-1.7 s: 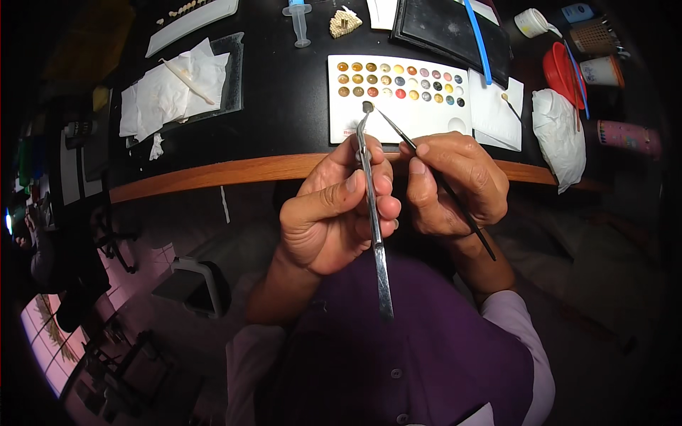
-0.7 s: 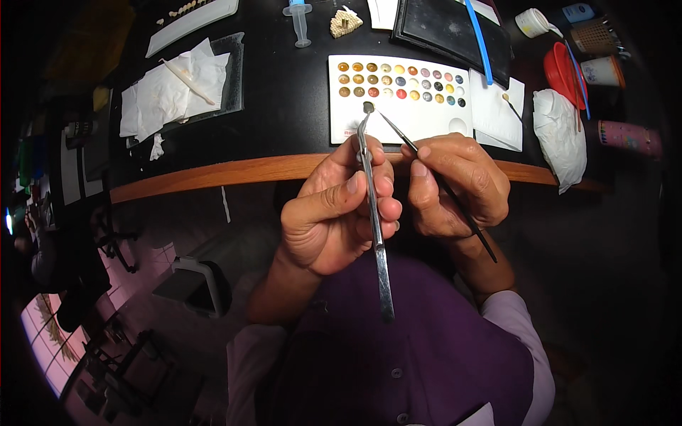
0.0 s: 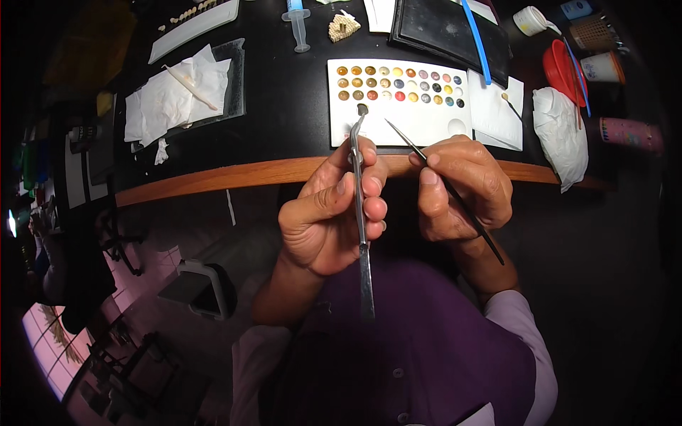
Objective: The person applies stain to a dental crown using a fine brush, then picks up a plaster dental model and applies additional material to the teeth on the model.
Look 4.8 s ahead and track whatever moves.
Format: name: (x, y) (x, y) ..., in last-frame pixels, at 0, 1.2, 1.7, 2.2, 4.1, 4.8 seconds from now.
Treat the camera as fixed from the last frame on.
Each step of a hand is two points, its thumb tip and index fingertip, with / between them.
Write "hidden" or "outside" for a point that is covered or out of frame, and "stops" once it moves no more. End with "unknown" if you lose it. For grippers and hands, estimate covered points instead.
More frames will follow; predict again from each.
fine black-handled brush: (450, 189) (525, 169) (524, 169) (524, 169) (453, 175) (453, 175)
right hand: (423, 167)/(432, 156) (501, 144)/(497, 149) unknown

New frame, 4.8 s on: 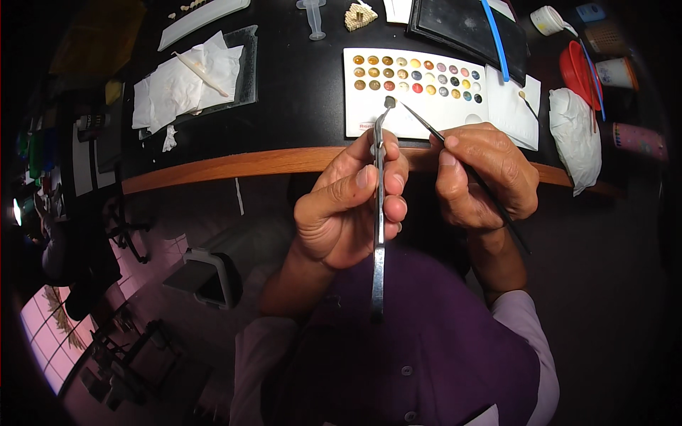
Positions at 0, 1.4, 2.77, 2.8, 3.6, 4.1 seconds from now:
curved metal tweezers: (380, 215) (367, 207) (328, 213) (328, 213) (327, 212) (389, 216)
fine black-handled brush: (470, 171) (478, 178) (430, 175) (430, 175) (430, 177) (473, 176)
small dental crown: (390, 102) (382, 97) (345, 97) (346, 97) (345, 97) (382, 118)
left hand: (353, 161)/(389, 130) (343, 167)/(381, 138) (339, 157)/(336, 162) (339, 158)/(336, 162) (338, 159)/(335, 161) (375, 213)/(390, 171)
right hand: (445, 149)/(451, 138) (451, 157)/(461, 145) (402, 158)/(410, 145) (402, 158)/(410, 145) (403, 162)/(409, 150) (451, 161)/(458, 142)

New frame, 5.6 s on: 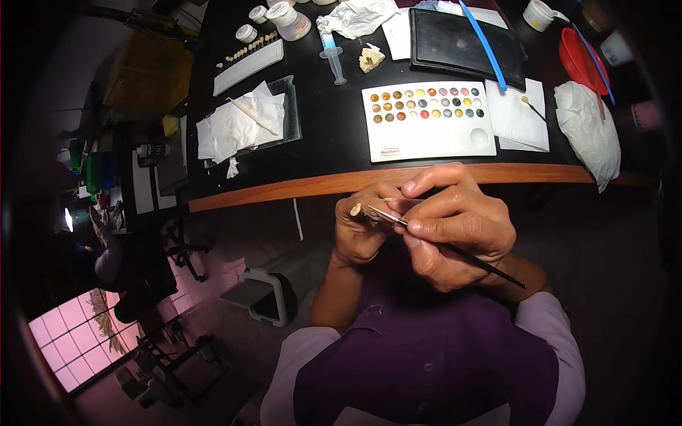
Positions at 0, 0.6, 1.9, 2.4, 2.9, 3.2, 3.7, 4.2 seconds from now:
curved metal tweezers: (373, 217) (391, 211) (411, 219) (415, 217) (415, 217) (414, 217) (414, 216) (416, 210)
fine black-handled brush: (443, 244) (478, 210) (457, 199) (459, 197) (456, 195) (455, 195) (459, 195) (466, 204)
small dental crown: (356, 211) (379, 168) (379, 154) (383, 151) (382, 151) (381, 151) (381, 151) (386, 155)
left hand: (403, 223)/(402, 221) (399, 226)/(400, 201) (414, 226)/(406, 181) (416, 217)/(411, 174) (416, 216)/(411, 176) (415, 216)/(410, 176) (415, 216)/(410, 174) (425, 215)/(409, 181)
right hand: (413, 230)/(410, 227) (445, 199)/(447, 187) (432, 188)/(431, 180) (431, 181)/(432, 178) (430, 181)/(429, 178) (429, 180)/(428, 177) (430, 181)/(435, 178) (441, 190)/(444, 186)

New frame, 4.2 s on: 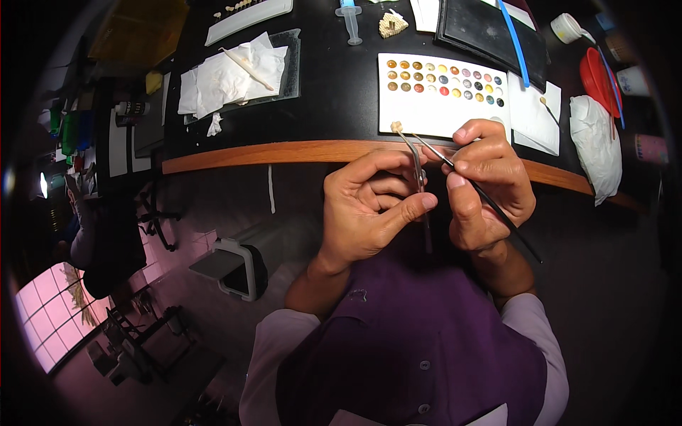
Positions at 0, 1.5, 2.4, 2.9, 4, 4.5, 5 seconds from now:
curved metal tweezers: (422, 192) (403, 185) (408, 195) (414, 193) (416, 193) (419, 188) (421, 186)
fine black-handled brush: (482, 193) (547, 182) (548, 185) (557, 176) (553, 174) (504, 198) (490, 199)
small dental crown: (396, 127) (391, 154) (387, 140) (392, 137) (397, 139) (401, 134) (407, 140)
left hand: (431, 198)/(418, 159) (409, 194)/(402, 165) (415, 206)/(409, 169) (417, 203)/(410, 162) (422, 203)/(415, 169) (423, 199)/(417, 162) (426, 198)/(421, 165)
right hand: (455, 174)/(462, 169) (529, 159)/(533, 155) (528, 161)/(532, 157) (529, 152)/(530, 153) (523, 147)/(523, 151) (480, 176)/(491, 171) (461, 180)/(469, 174)

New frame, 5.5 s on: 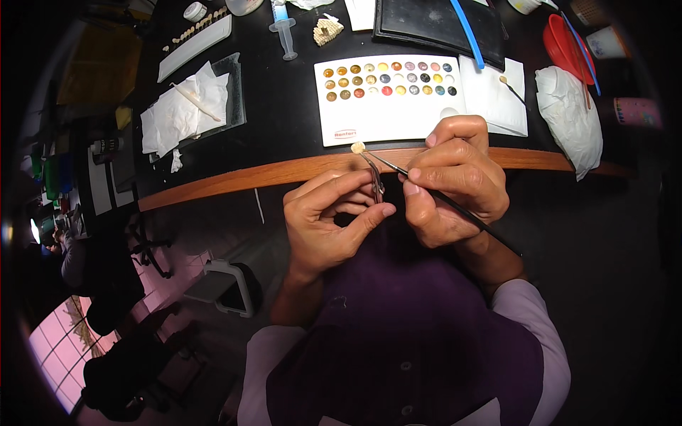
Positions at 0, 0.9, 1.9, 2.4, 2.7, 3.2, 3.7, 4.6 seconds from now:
curved metal tweezers: (378, 192) (376, 190) (381, 192) (375, 213) (353, 221) (352, 212) (328, 223) (291, 217)
fine black-handled brush: (447, 199) (454, 200) (483, 191) (477, 185) (456, 187) (460, 185) (425, 179) (407, 178)
small dental crown: (358, 148) (363, 154) (376, 172) (352, 149) (347, 133) (339, 128) (322, 120) (320, 119)
left hand: (388, 205)/(375, 173) (385, 202)/(371, 172) (384, 203)/(377, 174) (376, 230)/(378, 182) (323, 224)/(364, 165) (336, 210)/(354, 165) (297, 191)/(327, 155) (277, 185)/(309, 156)
right hand: (414, 180)/(420, 175) (424, 184)/(430, 179) (454, 190)/(459, 178) (445, 176)/(452, 168) (420, 172)/(430, 165) (428, 168)/(436, 163) (398, 156)/(393, 151) (385, 159)/(381, 149)

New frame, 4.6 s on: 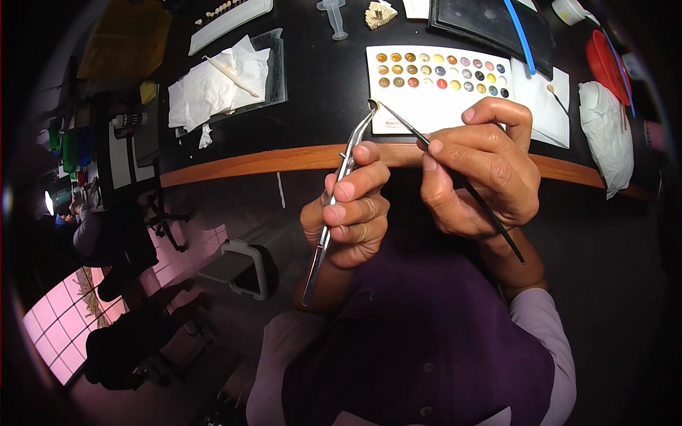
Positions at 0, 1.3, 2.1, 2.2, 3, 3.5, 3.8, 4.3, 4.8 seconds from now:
curved metal tweezers: (334, 204) (345, 209) hidden hidden hidden (353, 208) (328, 216) stops
fine black-handled brush: (459, 177) (457, 175) (457, 177) (457, 176) (457, 179) (467, 186) (456, 191) (409, 188) (412, 190)
small dental crown: (373, 104) (375, 106) hidden hidden hidden (366, 105) (330, 128) (326, 135) (328, 134)
right hand: (436, 153)/(439, 143) (431, 156)/(431, 145) (434, 157)/(433, 146) (436, 157)/(435, 146) (434, 161)/(432, 150) (444, 166)/(447, 159) (426, 182)/(434, 171) (399, 191)/(399, 180) (404, 187)/(403, 181)

